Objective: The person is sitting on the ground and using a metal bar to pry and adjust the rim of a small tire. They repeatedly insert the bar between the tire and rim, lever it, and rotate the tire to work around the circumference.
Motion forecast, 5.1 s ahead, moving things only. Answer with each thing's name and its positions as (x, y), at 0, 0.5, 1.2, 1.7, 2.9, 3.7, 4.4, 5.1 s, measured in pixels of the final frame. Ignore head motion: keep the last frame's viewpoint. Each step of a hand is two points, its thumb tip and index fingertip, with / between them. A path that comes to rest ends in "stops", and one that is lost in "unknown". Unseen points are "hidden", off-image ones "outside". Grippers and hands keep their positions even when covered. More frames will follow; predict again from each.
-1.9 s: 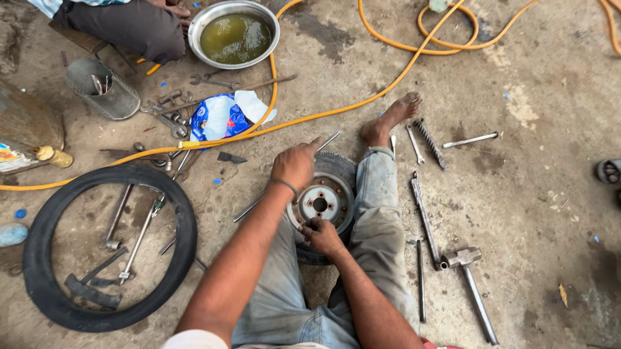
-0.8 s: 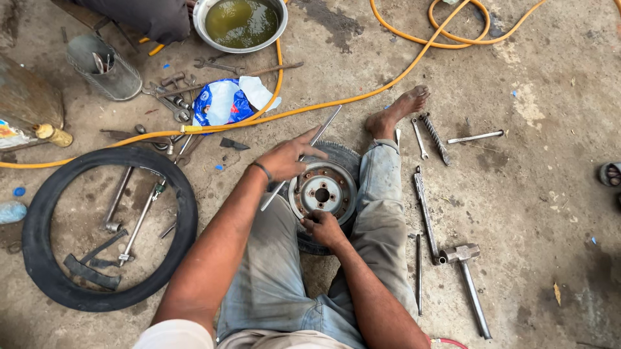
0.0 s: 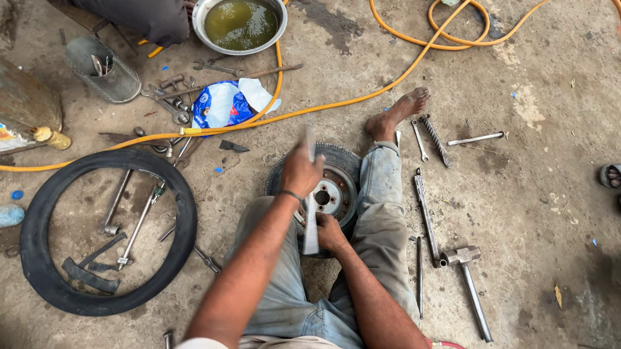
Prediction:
metal T-handle wrench bar: (310, 189) (305, 172) (300, 159) (309, 157) (309, 179) (289, 180) (304, 176) (297, 158)
small tire with metal rim: (321, 198) (321, 197) (322, 196) (317, 193) (341, 191) stops
left hand: (324, 156)/(306, 117) (351, 180)/(335, 168) (311, 154)/(272, 124) (313, 158)/(318, 139) (346, 144)/(342, 127) (234, 190)/(240, 198) (382, 192)/(376, 166) (290, 120)/(283, 98)
right hand: (302, 222)/(307, 219) (305, 223)/(309, 224) (307, 218)/(312, 223) (301, 220)/(306, 222) (258, 228)/(260, 216) (337, 143)/(337, 153) (296, 211)/(299, 218) (322, 186)/(320, 197)

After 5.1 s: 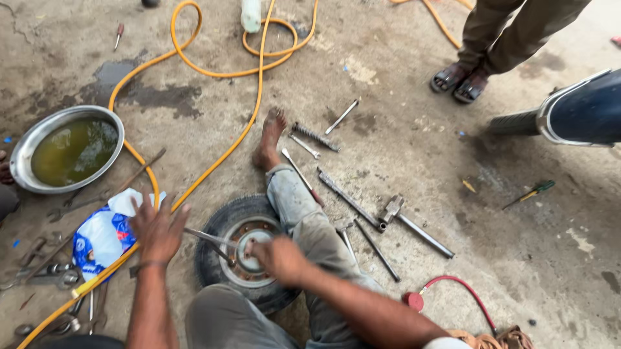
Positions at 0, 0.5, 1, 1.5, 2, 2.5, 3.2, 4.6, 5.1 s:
metal T-handle wrench bar: (213, 239) (235, 254) (211, 272) (234, 253) (245, 236) (211, 260) (236, 273) (220, 264) (204, 234)
left hand: (187, 210)/(169, 194) (255, 275)/(244, 243) (162, 320)/(160, 305) (271, 185)/(268, 184) (206, 255)/(191, 245) (204, 188)/(177, 173) (230, 322)/(215, 305) (241, 309)/(235, 285) (133, 218)/(125, 216)
right hand: (249, 250)/(255, 259) (259, 290)/(261, 282) (224, 212)/(235, 218) (187, 315)/(205, 317) (294, 185)/(293, 193) (231, 265)/(242, 274) (243, 213)/(250, 204) (201, 217)/(183, 210) (241, 233)/(253, 222)

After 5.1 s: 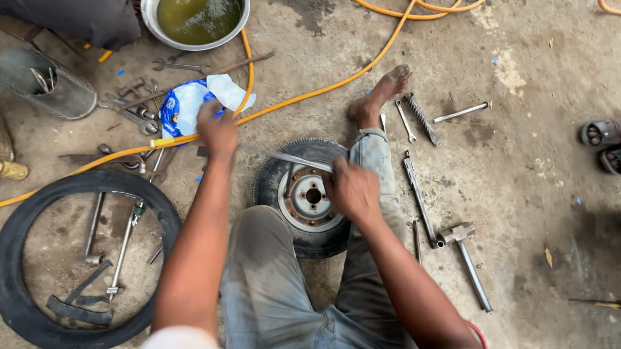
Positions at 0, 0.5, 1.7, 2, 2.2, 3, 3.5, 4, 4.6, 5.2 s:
metal T-handle wrench bar: (286, 157) (288, 151) (278, 191) (294, 182) (285, 169) (261, 167) (265, 170) (304, 186) (316, 185) (304, 178)
left hand: (228, 107)/(222, 100) (263, 92)/(258, 94) (265, 221)/(256, 212) (254, 193)/(251, 189) (224, 144)/(220, 151) (203, 129)/(202, 132) (214, 116)/(212, 116) (234, 118)/(235, 134) (268, 179)/(270, 176) (297, 178)/(277, 151)
right hand: (324, 175)/(339, 171) (319, 188)/(328, 201) (275, 121)/(297, 133) (313, 119)/(326, 134) (331, 140)/(346, 156) (300, 187)/(326, 187) (300, 198)/(312, 201) (297, 186)/(305, 187) (308, 189)/(324, 192) (312, 173)/(297, 191)

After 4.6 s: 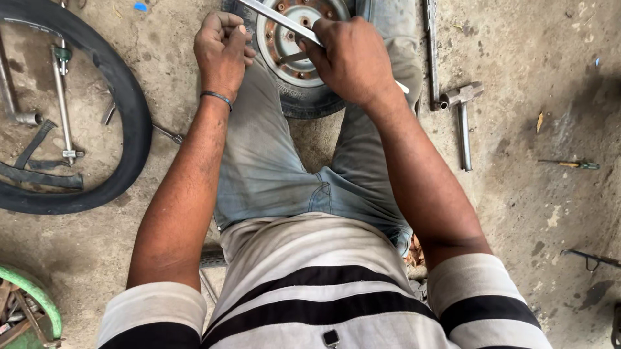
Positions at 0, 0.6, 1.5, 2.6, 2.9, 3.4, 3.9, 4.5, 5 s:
metal T-handle wrench bar: (312, 35) (294, 23) (260, 10) (282, 33) (275, 37) (279, 10) (291, 50) (260, 50) (294, 54)
small tire with metal rim: (301, 34) (301, 34) (301, 34) (301, 34) (301, 34) (286, 51) (285, 62) (300, 55) (297, 52)
left hand: (239, 27)/(241, 23) (286, 18)/outside (289, 4)/outside outside outside (315, 13)/outside (312, 57)/(315, 22) (279, 14)/outside (339, 30)/(327, 23)
right hand: (301, 41)/(322, 46) (305, 15)/(282, 46) (368, 44)/(350, 43) (342, 53)/(322, 53) (301, 108)/(285, 95) (306, 87)/(300, 85) (309, 86)/(304, 87) (313, 83)/(306, 82) (315, 84)/(308, 83)

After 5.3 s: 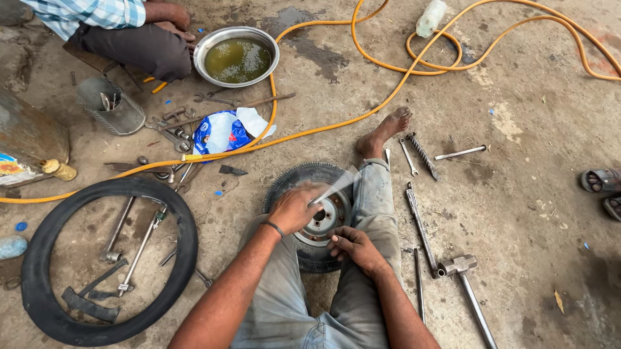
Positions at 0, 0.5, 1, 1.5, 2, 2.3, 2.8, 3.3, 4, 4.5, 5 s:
metal T-handle wrench bar: (309, 204) (300, 191) (312, 206) (301, 197) (306, 202) (302, 201) (302, 205) (296, 192) (307, 202) (293, 205) (308, 211)
small tire with metal rim: (317, 214) (317, 214) (316, 215) (317, 215) (315, 214) (316, 214) (317, 213) (319, 214) (318, 211) (315, 201) (315, 201)
left hand: (321, 209)/(324, 189) (314, 187)/(276, 161) (305, 204)/(323, 204) (296, 196)/(307, 199) (306, 196)/(314, 204) (316, 189)/(311, 169) (300, 192)/(299, 168) (305, 193)/(312, 169) (318, 198)/(316, 166) (308, 207)/(303, 181) (279, 220)/(273, 208)
right hand: (335, 237)/(329, 235) (336, 237)/(329, 235) (334, 238)/(328, 237) (335, 238)/(329, 237) (333, 237)/(327, 235) (334, 237)/(328, 235) (334, 237)/(330, 236) (336, 237)/(332, 236) (336, 235)/(332, 235) (369, 180)/(367, 181) (346, 166)/(344, 181)

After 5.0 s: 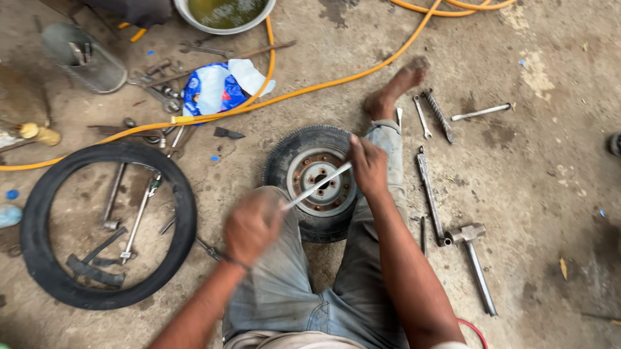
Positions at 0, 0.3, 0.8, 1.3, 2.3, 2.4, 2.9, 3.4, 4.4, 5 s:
metal T-handle wrench bar: (312, 190) (299, 177) (309, 179) (320, 199) (307, 168) (307, 168) (319, 163) (393, 141) (405, 133) (352, 126)
left hand: (282, 203)/(275, 189) (263, 96)/(259, 103) (331, 104)/(327, 103) (338, 198)/(340, 167) (259, 147)/(257, 148) (260, 149)/(259, 154) (270, 139)/(267, 145) (278, 167)/(279, 166) (276, 165)/(276, 168) (369, 130)/(342, 103)
right hand: (355, 138)/(351, 155) (353, 205)/(353, 226) (305, 223)/(312, 236) (337, 249)/(329, 241) (333, 145)/(347, 155) (333, 144)/(345, 154) (317, 177)/(326, 166) (380, 140)/(388, 139) (393, 138)/(405, 138) (362, 172)/(374, 169)

